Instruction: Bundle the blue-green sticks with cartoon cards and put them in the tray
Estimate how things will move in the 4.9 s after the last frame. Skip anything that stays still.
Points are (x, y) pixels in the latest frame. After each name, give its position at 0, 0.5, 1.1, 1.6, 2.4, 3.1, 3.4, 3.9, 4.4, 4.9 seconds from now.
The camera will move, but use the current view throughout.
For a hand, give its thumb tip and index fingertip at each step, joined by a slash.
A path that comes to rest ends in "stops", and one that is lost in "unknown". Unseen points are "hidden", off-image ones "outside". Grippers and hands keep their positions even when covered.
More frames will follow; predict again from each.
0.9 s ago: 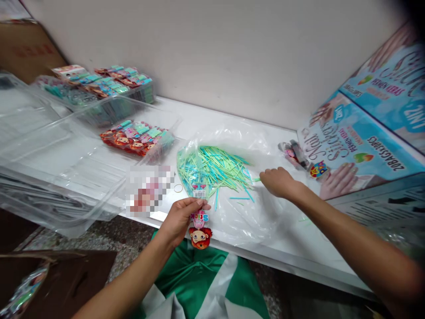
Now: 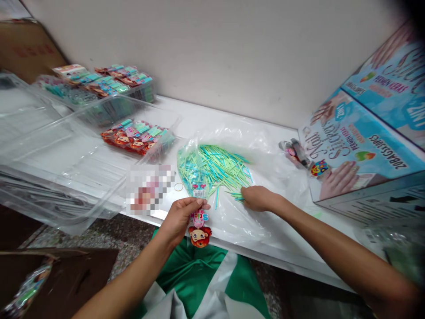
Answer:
clear cartoon girl card packet: (199, 218) (201, 217) (205, 217) (206, 217) (209, 219) (210, 220) (211, 219) (216, 213) (213, 226) (210, 241)
small bunch of blue-green sticks: (238, 196) (257, 180) (256, 187) (251, 189) (232, 193) (229, 198) (229, 199) (226, 212) (224, 212) (219, 200)
left hand: (204, 201)/(207, 203) (205, 201)/(208, 203) (210, 202)/(212, 203) (211, 202)/(213, 203) (221, 204)/(222, 207) (223, 212)/(226, 214) (221, 210)/(222, 213) (218, 213)/(221, 211) (225, 217)/(224, 224) (226, 210)/(225, 218)
right hand: (247, 201)/(246, 199) (252, 182)/(249, 184) (251, 187)/(247, 189) (248, 187)/(246, 191) (229, 200)/(231, 204) (228, 205)/(232, 209) (229, 208)/(220, 203) (230, 223)/(218, 196) (227, 219)/(211, 198) (226, 183)/(218, 184)

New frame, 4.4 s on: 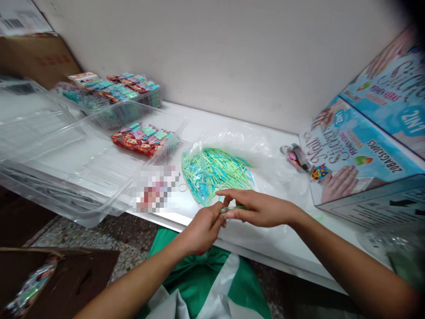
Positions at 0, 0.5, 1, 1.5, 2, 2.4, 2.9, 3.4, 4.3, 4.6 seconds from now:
clear cartoon girl card packet: (217, 223) (214, 237) (216, 240) (216, 242) (216, 243) (217, 245) (217, 245) (217, 248) (215, 246) (214, 238)
small bunch of blue-green sticks: (227, 210) (222, 198) (223, 202) (224, 204) (224, 208) (225, 209) (225, 210) (225, 212) (227, 213) (228, 207)
right hand: (231, 216)/(215, 197) (229, 182)/(222, 184) (230, 201)/(227, 202) (230, 200)/(230, 206) (230, 200)/(227, 202) (230, 202)/(229, 202) (229, 200)/(228, 202) (228, 200)/(228, 204) (229, 197)/(223, 197) (233, 185)/(229, 188)

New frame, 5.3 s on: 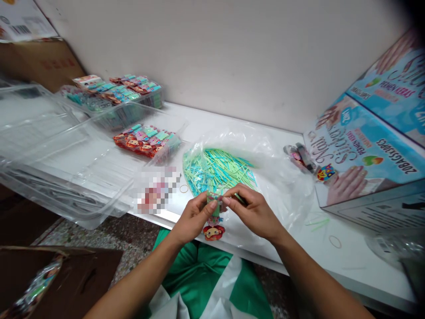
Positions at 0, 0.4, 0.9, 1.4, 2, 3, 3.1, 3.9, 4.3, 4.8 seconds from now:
clear cartoon girl card packet: (213, 218) (221, 202) (159, 154) hidden hidden hidden hidden hidden hidden hidden
small bunch of blue-green sticks: (214, 206) (220, 204) (161, 140) hidden hidden hidden hidden hidden hidden hidden
clear cartoon girl card packet: hidden hidden (155, 190) (155, 190) (164, 182) (169, 180) (167, 181) (201, 202) (204, 206) (201, 215)
left hand: (219, 204)/(224, 200) (225, 217)/(225, 194) (163, 152)/(156, 135) (146, 115)/(140, 115) (172, 186)/(170, 183) (167, 179)/(165, 176) (169, 180)/(165, 171) (195, 185)/(193, 187) (205, 184)/(202, 178) (208, 196)/(201, 199)
right hand: (227, 201)/(224, 202) (239, 195)/(237, 195) (249, 181)/(247, 183) (250, 179)/(242, 179) (241, 192)/(239, 198) (234, 198)/(232, 204) (228, 198)/(226, 203) (217, 190)/(213, 199) (217, 194)/(215, 204) (249, 172)/(252, 178)

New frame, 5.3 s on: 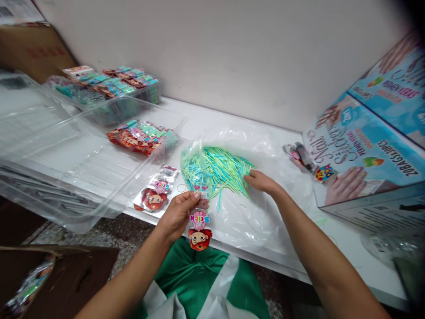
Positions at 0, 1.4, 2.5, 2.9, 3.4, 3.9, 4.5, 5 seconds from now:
clear cartoon girl card packet: (200, 221) (206, 229) (211, 239) (212, 243) (210, 246) (213, 248) stops
small bunch of blue-green sticks: hidden (241, 186) (221, 217) (219, 215) (216, 205) (218, 210) (220, 214) (221, 216)
left hand: (202, 194)/(201, 200) (217, 205)/(216, 207) (222, 225)/(222, 226) (229, 227)/(225, 233) (221, 214)/(224, 220) (223, 215)/(227, 220) stops
right hand: (244, 177)/(249, 181) (238, 189)/(244, 195) (228, 224)/(212, 199) (216, 204)/(210, 199) (223, 206)/(222, 211) (226, 205)/(223, 208) (228, 206)/(224, 207) (230, 206)/(228, 210)

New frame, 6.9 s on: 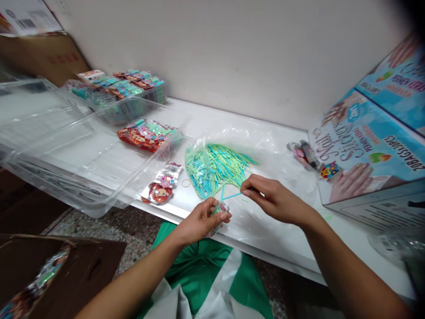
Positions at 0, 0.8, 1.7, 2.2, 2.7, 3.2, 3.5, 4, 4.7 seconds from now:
clear cartoon girl card packet: (218, 221) (216, 212) (148, 141) (136, 135) hidden hidden hidden hidden hidden
small bunch of blue-green sticks: (217, 210) (214, 208) (150, 124) hidden hidden hidden hidden hidden hidden
clear cartoon girl card packet: (164, 183) (164, 183) (164, 183) (164, 183) (164, 183) (164, 183) (165, 178) (199, 198) (204, 216)
left hand: (229, 213)/(225, 212) (220, 211)/(223, 208) (155, 140)/(151, 130) (137, 132)/(129, 132) (145, 143)/(142, 145) (179, 183)/(174, 178) (170, 182)/(171, 182) (196, 190)/(200, 189) (210, 199)/(212, 204)
right hand: (247, 191)/(243, 196) (229, 204)/(228, 211) (258, 176)/(256, 179) (258, 183)/(255, 186) (245, 189)/(243, 193) (238, 197)/(235, 202) (241, 202)/(238, 207) (216, 203)/(214, 196) (237, 182)/(244, 182)

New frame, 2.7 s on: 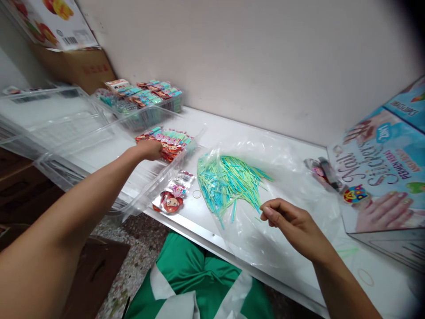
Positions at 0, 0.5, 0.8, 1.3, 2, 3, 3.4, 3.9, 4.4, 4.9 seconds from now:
clear cartoon girl card packet: (175, 193) (175, 193) (180, 189) (218, 220) (222, 239) (226, 240) (231, 239) (231, 241) (229, 239) (233, 230)
small bunch of blue-green sticks: hidden hidden hidden hidden hidden (270, 199) (263, 200) (265, 203) (254, 207) (245, 221)
left hand: (163, 151)/(160, 153) (193, 194)/(188, 188) (183, 192)/(184, 191) (213, 207)/(216, 205) (226, 218)/(226, 222) (226, 215)/(227, 220) (229, 216)/(230, 221) (229, 215)/(226, 215) (237, 225)/(230, 223) (236, 230)/(236, 230)
right hand: (266, 212)/(263, 215) (257, 220)/(254, 224) (261, 227)/(256, 231) (233, 223)/(229, 214) (251, 198)/(258, 199) (272, 195)/(267, 193) (263, 199)/(260, 200) (263, 202)/(260, 205) (253, 214)/(251, 213) (248, 229)/(247, 232)

